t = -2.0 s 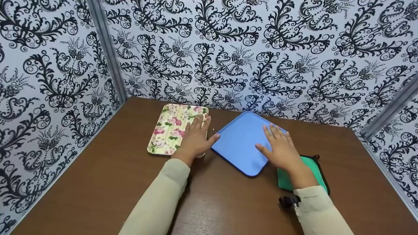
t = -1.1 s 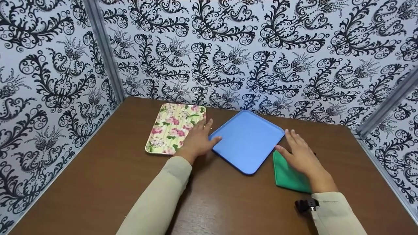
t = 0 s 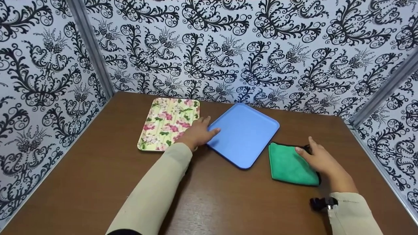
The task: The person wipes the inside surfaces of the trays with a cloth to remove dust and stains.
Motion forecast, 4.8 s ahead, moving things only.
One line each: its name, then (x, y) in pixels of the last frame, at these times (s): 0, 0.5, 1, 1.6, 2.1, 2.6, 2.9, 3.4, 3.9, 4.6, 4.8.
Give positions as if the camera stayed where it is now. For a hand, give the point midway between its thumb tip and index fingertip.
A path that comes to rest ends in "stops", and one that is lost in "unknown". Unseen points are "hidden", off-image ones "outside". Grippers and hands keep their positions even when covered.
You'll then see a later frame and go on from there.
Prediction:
left hand: (216, 124) (216, 124) (218, 124) (213, 128) (210, 129) (211, 135) (210, 134) (211, 134) (214, 135) (217, 140) (217, 140)
right hand: (304, 144) (308, 159) (308, 167) (308, 167) (310, 166) (310, 166) (310, 167) (311, 166) (306, 167) (308, 163) (305, 159)

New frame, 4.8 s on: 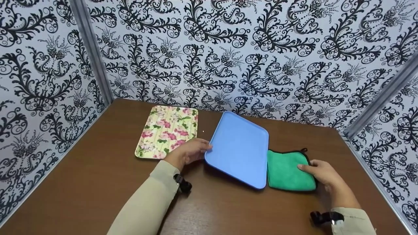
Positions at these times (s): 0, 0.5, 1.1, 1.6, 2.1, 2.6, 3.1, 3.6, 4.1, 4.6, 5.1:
blue plastic tray: (240, 149) (239, 148) (236, 141) (230, 136) (232, 138) stops
green cloth with black trim: (291, 171) (291, 170) (292, 161) (292, 153) (289, 148) (285, 145) (278, 142) (267, 142) (259, 145) (252, 149) (247, 151)
left hand: (215, 148) (214, 149) (210, 145) (206, 146) (208, 148) stops
right hand: (301, 169) (301, 163) (306, 158) (306, 152) (302, 146) (294, 144) (283, 141) (270, 142) (264, 146) (257, 149) (252, 152)

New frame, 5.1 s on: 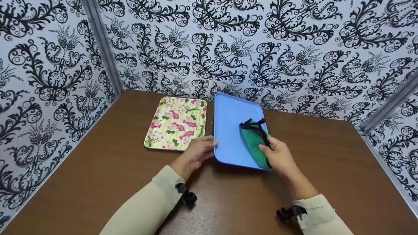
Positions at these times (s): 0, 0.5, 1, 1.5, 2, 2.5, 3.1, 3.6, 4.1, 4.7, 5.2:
green cloth with black trim: (256, 144) (250, 143) (244, 142) (239, 141) (237, 143) (238, 142) (238, 141) (238, 137) (238, 132) (238, 129) (240, 128)
right hand: (261, 145) (254, 147) (246, 150) (240, 156) (236, 160) (232, 160) (232, 156) (233, 152) (232, 147) (234, 143) (239, 141)

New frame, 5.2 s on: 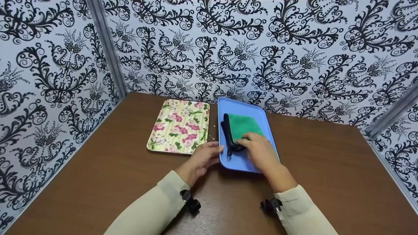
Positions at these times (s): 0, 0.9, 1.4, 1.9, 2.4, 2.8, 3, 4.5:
green cloth with black trim: (243, 131) (251, 129) (254, 130) (254, 130) (250, 131) (242, 131) (240, 132) (254, 129)
right hand: (242, 145) (252, 142) (254, 143) (253, 143) (246, 145) (240, 146) (239, 146) (254, 143)

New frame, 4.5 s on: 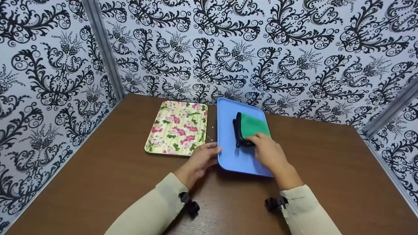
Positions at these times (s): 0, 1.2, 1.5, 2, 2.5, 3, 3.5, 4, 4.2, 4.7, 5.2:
green cloth with black trim: (252, 130) (239, 134) (238, 135) (238, 135) (240, 134) (246, 131) (249, 132) (244, 134) (241, 135) (236, 136) (235, 137)
right hand: (252, 143) (237, 149) (236, 150) (240, 151) (245, 148) (252, 144) (253, 146) (246, 149) (244, 149) (238, 152) (237, 153)

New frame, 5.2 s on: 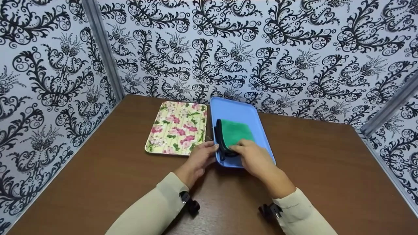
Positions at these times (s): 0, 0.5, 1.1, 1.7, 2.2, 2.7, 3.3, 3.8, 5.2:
green cloth with black trim: (234, 136) (235, 138) (237, 137) (244, 134) (248, 134) (247, 135) (244, 136) (237, 138) (240, 137)
right hand: (236, 152) (238, 154) (246, 151) (251, 148) (253, 148) (251, 150) (246, 151) (240, 152) (246, 151)

